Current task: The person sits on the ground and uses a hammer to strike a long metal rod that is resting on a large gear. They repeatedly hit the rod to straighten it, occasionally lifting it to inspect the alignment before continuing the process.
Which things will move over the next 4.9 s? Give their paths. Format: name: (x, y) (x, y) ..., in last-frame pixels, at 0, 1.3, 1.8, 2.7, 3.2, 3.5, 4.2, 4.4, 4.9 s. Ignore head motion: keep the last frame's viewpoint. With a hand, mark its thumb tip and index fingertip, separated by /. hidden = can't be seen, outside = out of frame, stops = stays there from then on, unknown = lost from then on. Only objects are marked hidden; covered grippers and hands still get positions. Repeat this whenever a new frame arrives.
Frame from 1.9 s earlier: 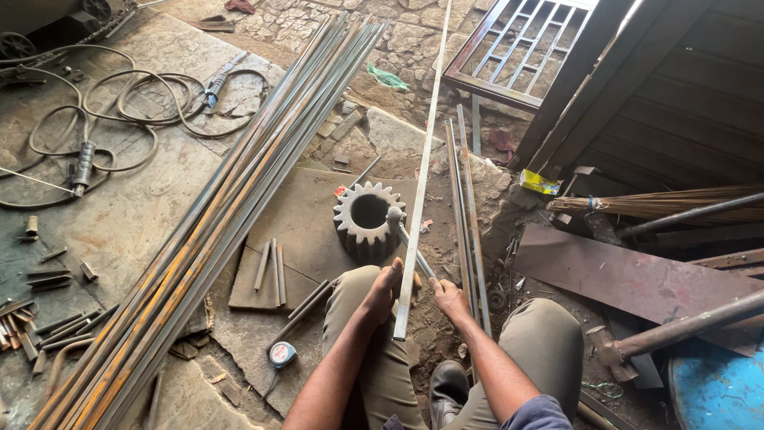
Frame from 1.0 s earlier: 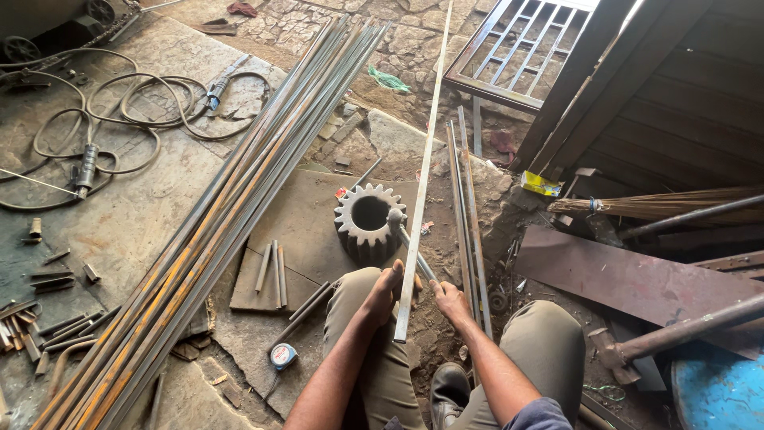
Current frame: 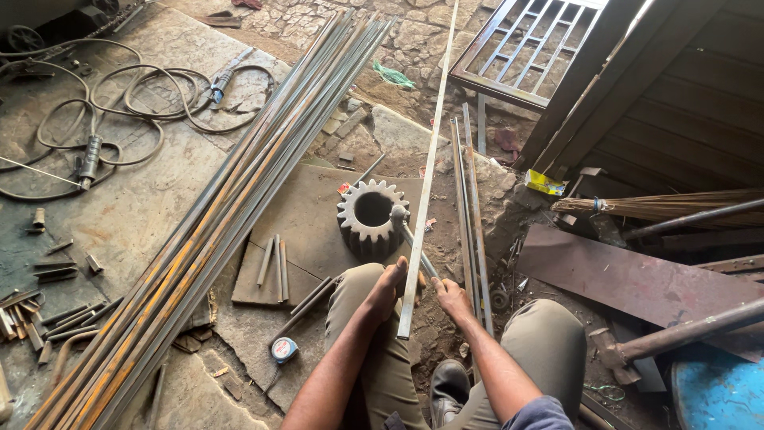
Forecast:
long metal rod: (430, 165) (430, 165) (431, 163) (429, 166) (431, 164) (464, 128) (486, 108) (479, 108) (404, 168)
left hand: (399, 259)/(422, 283) (399, 259)/(424, 284) (400, 259)/(424, 284) (400, 260)/(424, 284) (411, 255)/(428, 271) (473, 203)/(491, 209) (495, 147)/(525, 160) (487, 144)/(513, 158) (388, 213)/(398, 239)
right hand: (435, 277)/(439, 292) (435, 277)/(437, 293) (435, 277)/(437, 290) (434, 278)/(437, 292) (434, 281)/(436, 290) (435, 290)/(444, 288) stops

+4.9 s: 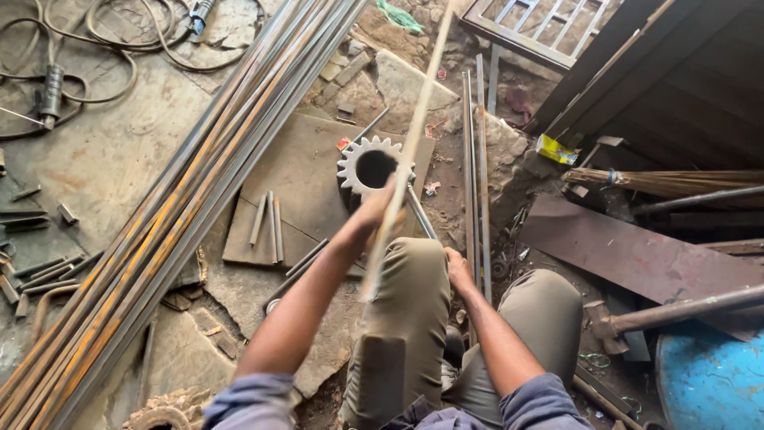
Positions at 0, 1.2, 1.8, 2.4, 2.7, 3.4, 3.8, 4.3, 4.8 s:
long metal rod: (417, 125) (369, 140) (358, 153) (365, 169) (369, 167) (376, 131) (375, 125) (413, 114) (456, 60)
metal-handled hammer: (420, 215) (415, 195) (383, 160) (407, 108) (413, 180) (412, 208) (409, 207) (405, 198) (409, 206)
left hand: (396, 175)/(404, 204) (342, 238)/(340, 244) (337, 246)/(343, 257) (309, 381)/(319, 393) (314, 376)/(321, 380) (358, 230)/(349, 211) (329, 300)/(332, 307) (387, 249)/(411, 258) (485, 169)/(515, 193)
right hand: (433, 255)/(436, 251) (434, 237)/(435, 256) (401, 194)/(403, 212) (408, 163)/(418, 170) (429, 220)/(432, 238) (430, 243)/(435, 250) (426, 240)/(430, 255) (429, 246)/(430, 257) (435, 250)/(437, 258)

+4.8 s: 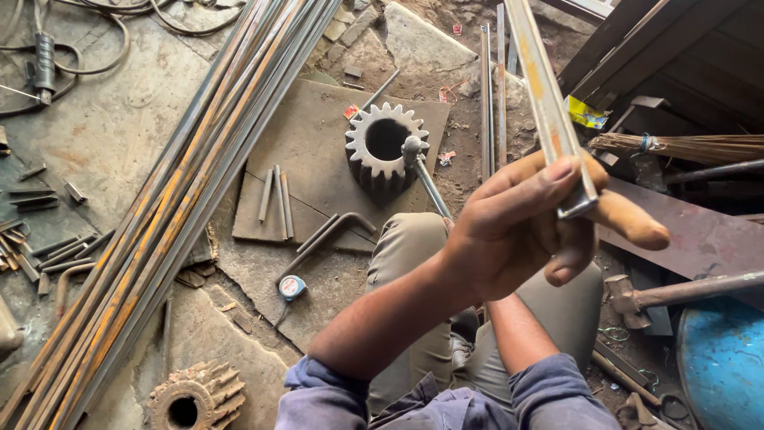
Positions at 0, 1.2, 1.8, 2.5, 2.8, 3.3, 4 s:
long metal rod: (525, 30) (421, 96) (382, 127) (378, 142) (378, 152) (380, 152) (471, 103)
metal-handled hammer: (430, 184) (432, 187) (437, 129) (449, 87) (435, 83) (423, 171) (420, 179)
left hand: (552, 161)/(588, 190) (398, 196)/(416, 207) (357, 249)/(351, 256) (349, 266)/(345, 273) (329, 354)/(324, 362) (334, 333)/(331, 339) (495, 195)/(526, 219)
right hand: (457, 230)/(458, 237) (451, 230)/(448, 233) (456, 181)/(451, 201) (459, 146)/(449, 170) (435, 141)/(442, 149) (441, 213)/(445, 223) (448, 230)/(449, 230)

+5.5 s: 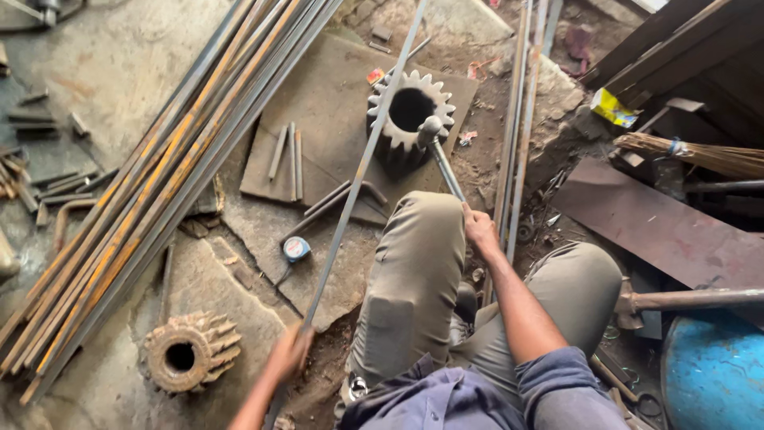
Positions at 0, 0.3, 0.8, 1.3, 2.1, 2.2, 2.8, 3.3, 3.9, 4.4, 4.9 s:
long metal rod: (363, 167) (366, 168) (363, 197) (351, 223) (317, 211) (355, 196) (359, 205) (327, 274) (336, 314) (321, 303) (298, 222)
metal-handled hammer: (444, 165) (439, 170) (469, 134) (437, 134) (450, 158) (452, 156) (448, 154) (460, 149) (493, 91) (454, 145) (451, 151)
left hand: (311, 331)/(311, 330) (351, 203)/(358, 210) (323, 270)/(324, 272) (309, 300)/(306, 291) (328, 191)/(321, 208) (363, 170)/(358, 182) (355, 183)/(352, 165) (290, 350)/(297, 324) outside/(284, 420) (292, 364)/(294, 349) (305, 225)/(293, 233)
right hand: (464, 204)/(464, 223) (466, 208)/(470, 230) (486, 185)/(475, 208) (460, 165)/(458, 179) (470, 195)/(472, 210) (473, 195)/(473, 208) (470, 200)/(467, 211) (473, 195)/(465, 200) (485, 157)/(480, 169) (471, 185)/(469, 196) (472, 192)/(475, 211)

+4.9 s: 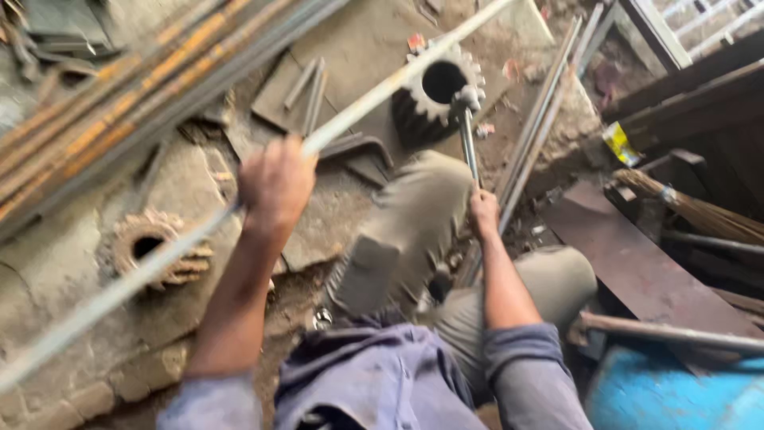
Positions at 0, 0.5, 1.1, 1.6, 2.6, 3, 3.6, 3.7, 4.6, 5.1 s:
long metal rod: (304, 149) (493, 161) (331, 185) (327, 236) (381, 168) (387, 162) (547, 194) (562, 203) (745, 240) (486, 167)
metal-handled hammer: (469, 141) (475, 142) (477, 138) (541, 96) (472, 142) (471, 150) (474, 143) (476, 142) (459, 179) (479, 170)
left hand: (310, 155)/(295, 159) (472, 76)/(465, 81) (324, 197)/(318, 190) (267, 311)/(263, 304) (387, 175)/(380, 160) (362, 197)/(354, 205) (549, 189)/(555, 202) (573, 190)/(580, 205) (739, 173)/outside (491, 172)/(492, 189)
right hand: (475, 188)/(471, 207) (479, 187)/(471, 203) (485, 180)/(479, 202) (525, 168)/(507, 182) (476, 189)/(474, 202) (471, 195)/(470, 207) (477, 195)/(477, 206) (478, 197)/(478, 207) (462, 215)/(462, 228) (463, 219)/(460, 225)

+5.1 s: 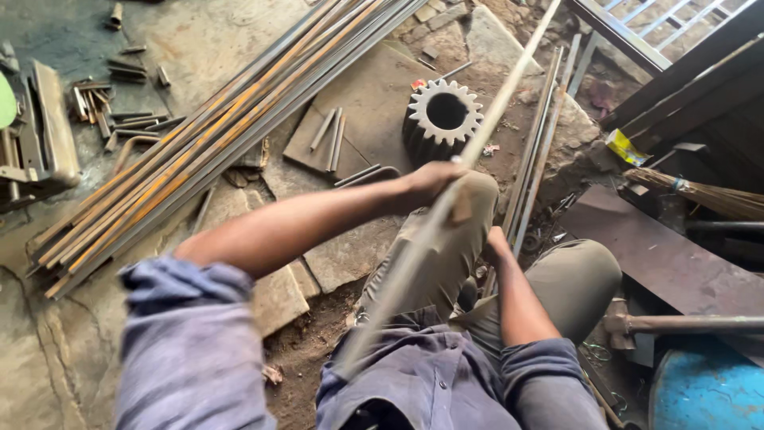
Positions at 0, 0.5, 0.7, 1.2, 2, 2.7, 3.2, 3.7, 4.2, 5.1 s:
long metal rod: (466, 164) (401, 165) (385, 189) (388, 202) (443, 114) (653, 37) (670, 32) (661, 29) (655, 24) (645, 21)
metal-handled hammer: (473, 176) (490, 163) (513, 125) (506, 94) (465, 159) stops
left hand: (471, 167)/(476, 182) (324, 276)/(319, 281) (302, 315)/(296, 321) (272, 372)/(263, 378) (382, 211)/(375, 220) (639, 187)/(660, 157) (658, 177)/(690, 146) (648, 169)/(680, 212) (652, 164)/(671, 212) (632, 137)/(666, 190)
right hand: (467, 224)/(467, 230) (486, 199)/(477, 212) (504, 183)/(491, 200) (491, 152)/(485, 167) (473, 205)/(478, 214) (475, 202)/(476, 221) (472, 192)/(472, 215) (474, 207)/(473, 227) (474, 202)/(475, 224) (473, 199)/(473, 217)

